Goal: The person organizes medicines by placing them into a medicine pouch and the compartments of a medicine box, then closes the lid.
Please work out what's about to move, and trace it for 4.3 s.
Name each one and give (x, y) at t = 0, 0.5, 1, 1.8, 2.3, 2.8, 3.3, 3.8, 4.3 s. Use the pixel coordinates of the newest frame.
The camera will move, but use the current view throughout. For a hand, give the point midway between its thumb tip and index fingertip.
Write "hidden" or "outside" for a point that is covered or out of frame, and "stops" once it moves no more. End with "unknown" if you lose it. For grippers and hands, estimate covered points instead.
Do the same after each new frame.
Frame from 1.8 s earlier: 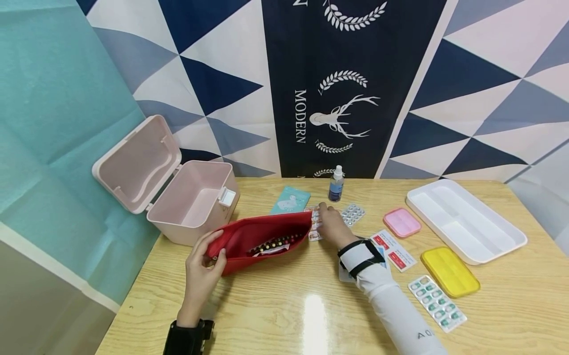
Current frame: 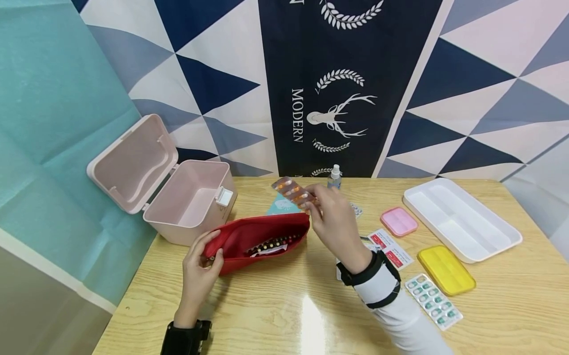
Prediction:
orange pill blister pack: (294, 193) (266, 222) (267, 234) (268, 238) (268, 238) (268, 237) (269, 235) stops
right hand: (314, 198) (289, 220) (284, 230) (287, 235) (285, 233) (287, 237) (288, 237) (317, 234) (353, 251)

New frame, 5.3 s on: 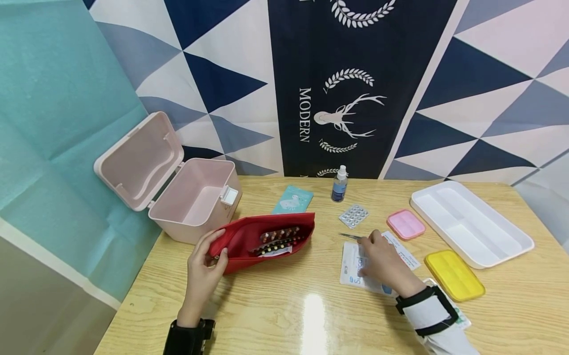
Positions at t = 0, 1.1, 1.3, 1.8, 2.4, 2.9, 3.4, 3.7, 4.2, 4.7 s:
white and blue dressing packet: (365, 267) (306, 236) (290, 233) (270, 233) (265, 241) (265, 240) (264, 241) (263, 241) (265, 243) (270, 239)
right hand: (367, 258) (322, 230) (301, 226) (280, 227) (276, 235) (275, 237) (276, 237) (275, 236) (275, 235) (286, 234)

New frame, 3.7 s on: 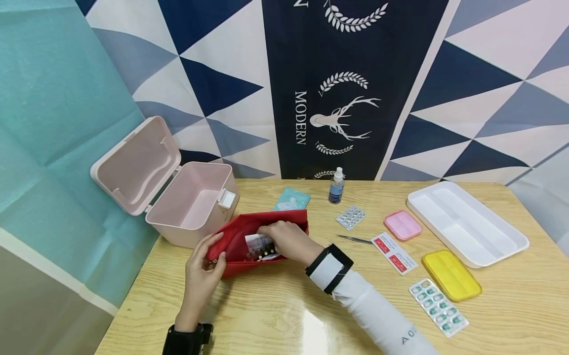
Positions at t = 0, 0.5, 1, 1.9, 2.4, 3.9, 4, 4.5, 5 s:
metal tweezers: (355, 239) (355, 239) (355, 239) (346, 236) (343, 235) (321, 231) (318, 231) (271, 232) hidden
right hand: (272, 238) (273, 237) (283, 235) (339, 222) (353, 236) (331, 233) (326, 233) (289, 236) (272, 249)

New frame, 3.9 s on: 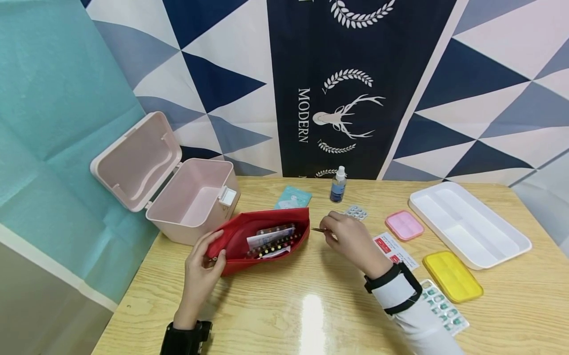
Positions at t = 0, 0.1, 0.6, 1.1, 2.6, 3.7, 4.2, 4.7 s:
metal tweezers: (324, 231) (320, 231) (273, 232) hidden hidden hidden hidden hidden
small silver blister pack: (355, 213) (355, 213) (355, 213) (355, 213) (355, 213) (355, 213) (345, 220) (346, 221)
right hand: (333, 232) (328, 232) (290, 235) (273, 248) (289, 243) (351, 219) stops

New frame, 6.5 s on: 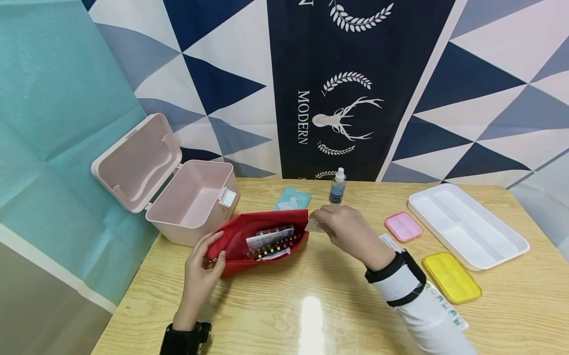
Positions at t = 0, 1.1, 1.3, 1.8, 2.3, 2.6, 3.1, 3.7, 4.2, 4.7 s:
small silver blister pack: (315, 225) (260, 243) (261, 245) (263, 247) (262, 248) (260, 246) (269, 241) stops
right hand: (325, 222) (270, 242) (270, 243) (270, 240) (269, 241) (274, 239) (292, 231) (322, 216) (319, 211) (303, 214)

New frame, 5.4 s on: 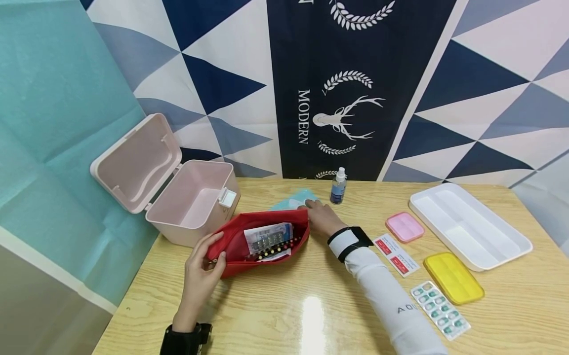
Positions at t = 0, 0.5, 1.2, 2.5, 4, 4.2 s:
teal sachet: (294, 201) (295, 204) (296, 203) (294, 184) (257, 243) (256, 244)
right hand: (307, 216) (314, 216) (320, 214) (327, 192) (287, 236) (285, 237)

